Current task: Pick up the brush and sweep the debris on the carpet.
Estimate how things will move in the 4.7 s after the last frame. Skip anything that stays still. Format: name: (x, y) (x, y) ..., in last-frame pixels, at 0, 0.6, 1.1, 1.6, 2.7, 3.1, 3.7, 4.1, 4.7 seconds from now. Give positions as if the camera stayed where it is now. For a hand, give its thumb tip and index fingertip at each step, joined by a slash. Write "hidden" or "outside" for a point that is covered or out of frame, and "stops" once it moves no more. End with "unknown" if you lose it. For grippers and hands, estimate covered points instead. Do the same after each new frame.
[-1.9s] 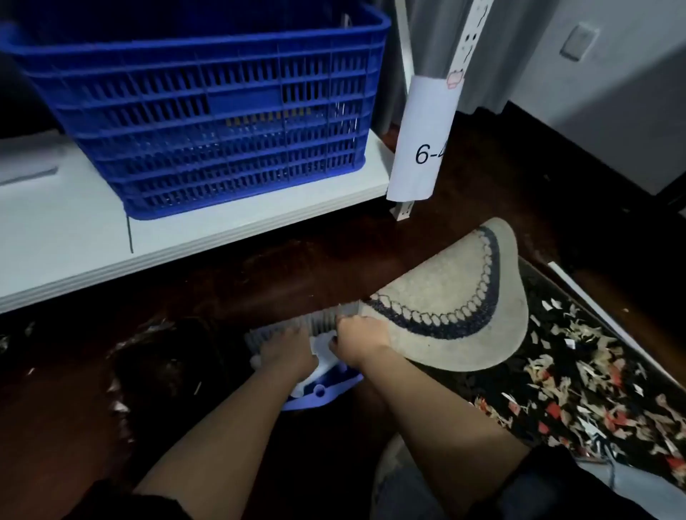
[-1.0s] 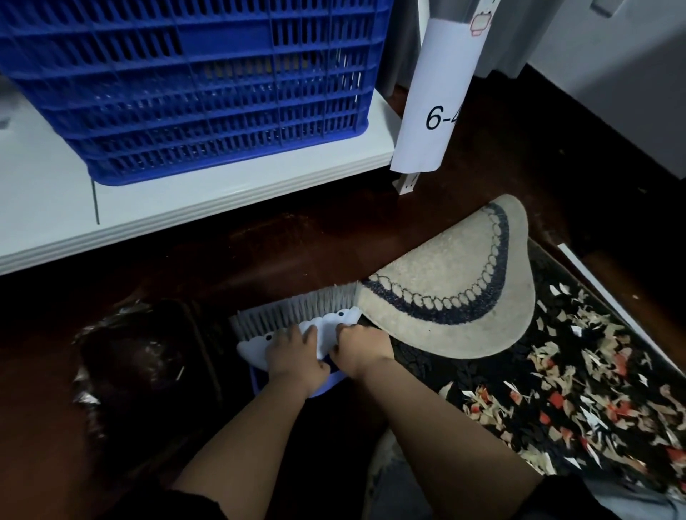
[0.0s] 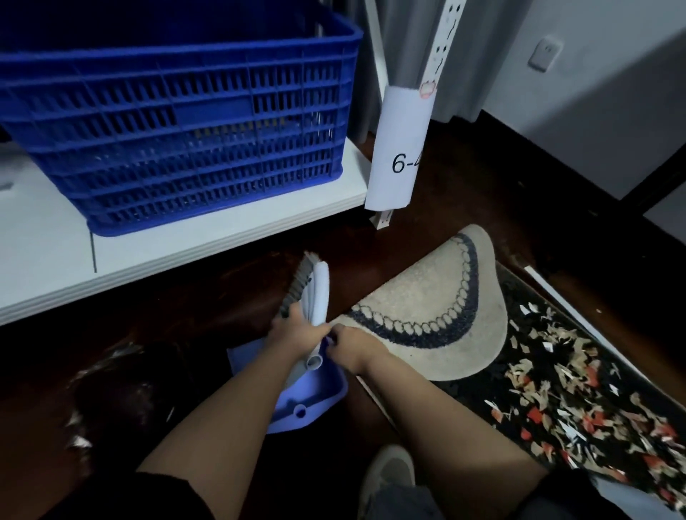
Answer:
white hand brush with grey bristles: (310, 303) (392, 227) (665, 199) outside outside outside outside outside outside
tan, white and red paper scraps: (573, 391) (573, 391) (573, 391) (573, 391) (573, 391) (573, 391) outside outside outside
left hand: (329, 323)/(299, 302) (428, 225)/(399, 240) outside/(634, 214) outside outside outside outside outside outside
right hand: (328, 342)/(332, 335) (420, 269)/(425, 255) outside outside outside outside outside outside outside

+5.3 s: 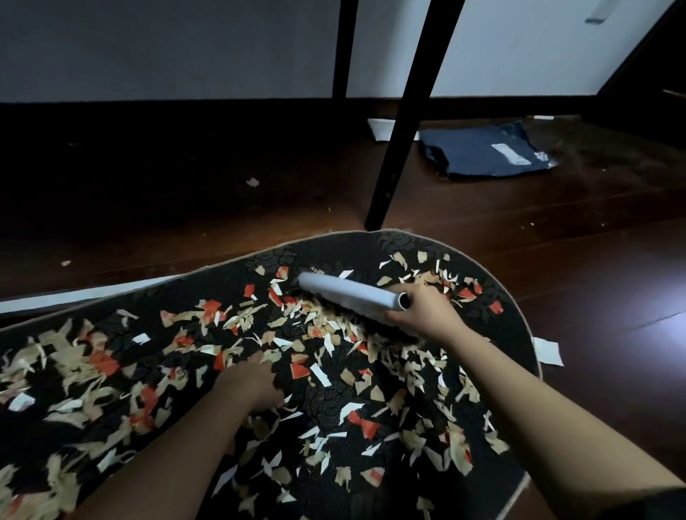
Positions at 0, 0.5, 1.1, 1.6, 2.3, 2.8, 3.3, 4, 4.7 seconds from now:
white hand brush with grey bristles: (354, 297) (367, 282) (404, 280) (425, 269) (467, 270) (458, 270) (433, 288) (449, 285) (467, 275)
tan, white and red paper scraps: (311, 348) (317, 341) (321, 340) (327, 340) (331, 342) (334, 338) (341, 335) stops
left hand: (284, 389)/(270, 355) (305, 377)/(298, 336) (312, 378)/(301, 337) (327, 370)/(314, 338) (331, 379)/(318, 343) (329, 379)/(317, 341) (340, 366)/(326, 340) (356, 384)/(351, 346) (354, 384)/(350, 347)
right hand: (387, 312)/(383, 300) (390, 298)/(391, 291) (427, 299)/(426, 287) (444, 287)/(446, 272) (478, 289)/(479, 285) (476, 291)/(475, 279) (459, 307)/(458, 292) (475, 305)/(476, 289) (485, 295)/(486, 284)

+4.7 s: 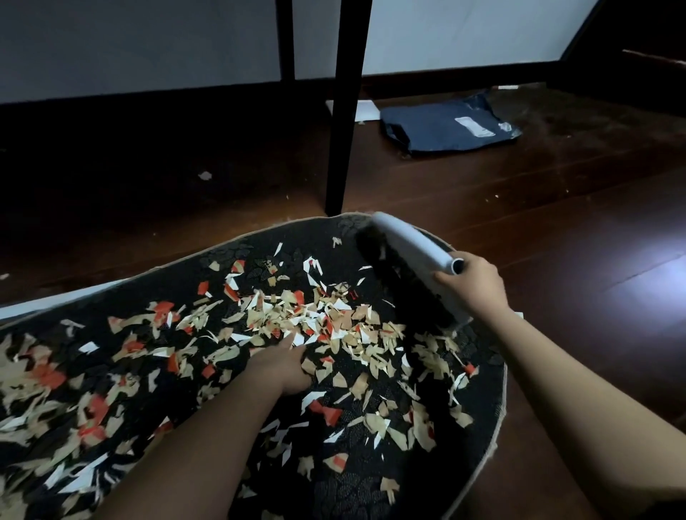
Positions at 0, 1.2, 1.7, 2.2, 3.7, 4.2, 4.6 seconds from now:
white hand brush with grey bristles: (416, 254) (417, 283) (425, 280) (456, 261) (401, 290) (404, 293) (402, 265)
left hand: (310, 375)/(307, 337) (321, 382)/(306, 342) (311, 387)/(301, 347) (311, 390)/(301, 348) (318, 384)/(300, 352) (305, 396)/(292, 359) (290, 391)/(279, 352)
right hand: (434, 272)/(436, 261) (438, 297)/(440, 285) (441, 297)/(443, 286) (464, 277)/(473, 270) (421, 307)/(424, 293) (424, 316)/(425, 300) (424, 285)/(425, 268)

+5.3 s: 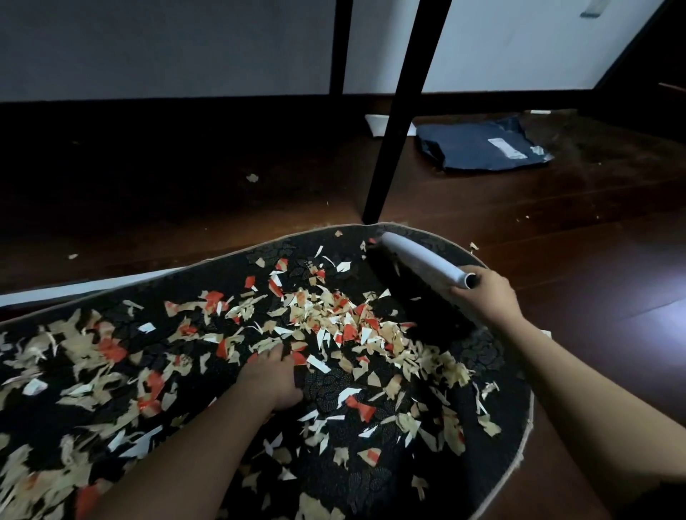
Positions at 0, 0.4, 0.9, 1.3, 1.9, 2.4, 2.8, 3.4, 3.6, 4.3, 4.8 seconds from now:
white hand brush with grey bristles: (427, 267) (394, 286) (382, 293) (428, 275) (432, 277) (426, 281) (417, 306) (416, 297) (403, 279) (354, 245) (367, 244)
tan, white and red paper scraps: (327, 327) (322, 327) (321, 327) (322, 326) (325, 326) (326, 327) (326, 327) (326, 326) (326, 327) (310, 326) (311, 325)
left hand: (305, 387)/(295, 345) (295, 387)/(285, 346) (297, 387)/(285, 346) (297, 388)/(285, 346) (302, 387)/(292, 345) (305, 390)/(296, 346) (305, 390)/(295, 346) (309, 388)/(301, 345) (302, 385)/(295, 344) (265, 364)/(258, 331) (266, 364)/(260, 329)
right hand: (448, 288)/(449, 273) (428, 306)/(421, 287) (418, 308)/(409, 291) (459, 296)/(455, 278) (467, 299)/(460, 280) (462, 306)/(458, 287) (454, 324)/(446, 306) (448, 319)/(442, 301) (437, 301)/(431, 282) (379, 257)/(380, 243) (392, 256)/(394, 241)

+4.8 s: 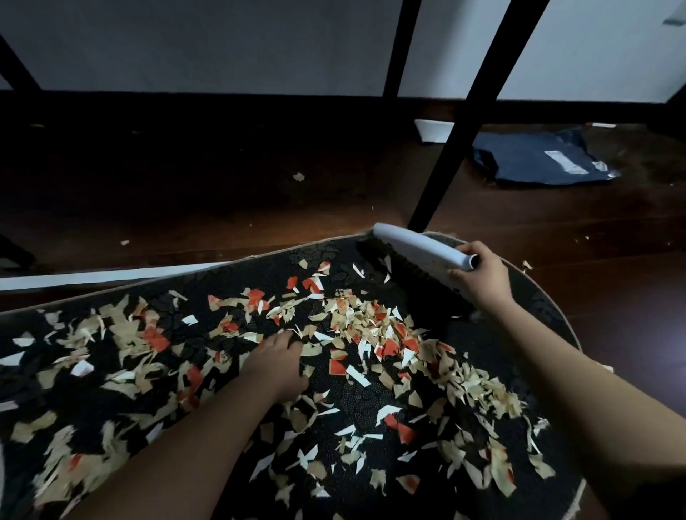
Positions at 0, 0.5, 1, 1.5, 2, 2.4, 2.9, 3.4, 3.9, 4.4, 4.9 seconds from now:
white hand brush with grey bristles: (423, 255) (414, 260) (413, 242) (404, 266) (377, 259) (396, 256) (386, 287) (384, 291) (411, 278) (425, 272) (448, 269)
left hand: (309, 372)/(303, 333) (308, 372)/(302, 332) (304, 375)/(299, 337) (302, 366)/(299, 328) (297, 370)/(293, 333) (295, 369)/(290, 330) (295, 373)/(291, 333) (294, 377)/(287, 336) (299, 381)/(295, 340) (305, 383)/(299, 340) (306, 395)/(304, 349)
right hand: (450, 270)/(454, 255) (443, 277)/(447, 260) (435, 254)/(441, 239) (439, 280)/(439, 262) (407, 272)/(406, 256) (429, 272)/(430, 252) (425, 297)/(422, 277) (423, 302)/(417, 283) (443, 290)/(442, 272) (457, 286)/(459, 268) (480, 286)/(484, 267)

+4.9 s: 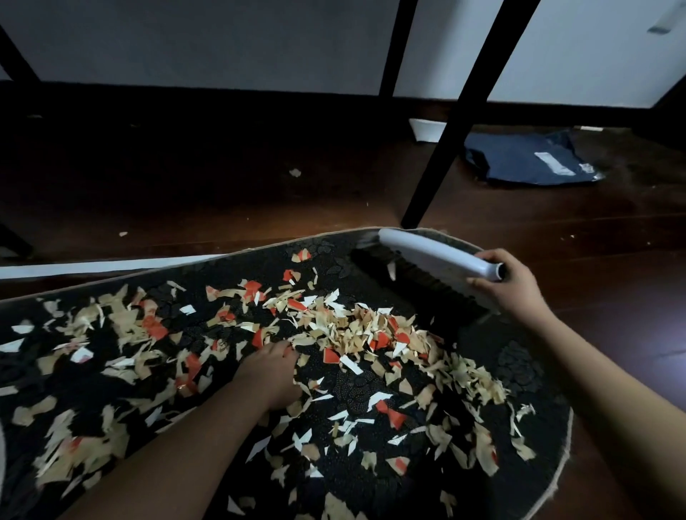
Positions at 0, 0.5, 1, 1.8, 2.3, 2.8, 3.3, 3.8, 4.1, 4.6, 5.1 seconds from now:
white hand brush with grey bristles: (439, 262) (434, 300) (461, 311) (460, 336) (526, 355) (503, 339) (468, 354) (508, 369) (462, 356) (459, 350) (490, 333)
tan, white and red paper scraps: (347, 335) (355, 334) (358, 334) (356, 339) (356, 340) (363, 342) (363, 343) (360, 344) (360, 345) (356, 344) (354, 344)
left hand: (302, 381)/(300, 338) (335, 387)/(330, 345) (351, 416)/(349, 371) (363, 444)/(358, 397) (356, 454)/(352, 411) (361, 458)/(356, 415) (364, 462)/(358, 414) (363, 462)/(357, 415) (363, 460)/(359, 415) (356, 441)/(344, 409) (349, 441)/(343, 395)
right hand: (469, 278)/(473, 260) (466, 316)/(470, 300) (488, 335)/(488, 315) (483, 361)/(484, 340) (547, 385)/(553, 365) (522, 361)/(531, 345) (487, 380)/(495, 363) (520, 393)/(530, 378) (481, 381)/(492, 365) (471, 376)/(478, 357) (504, 353)/(513, 337)

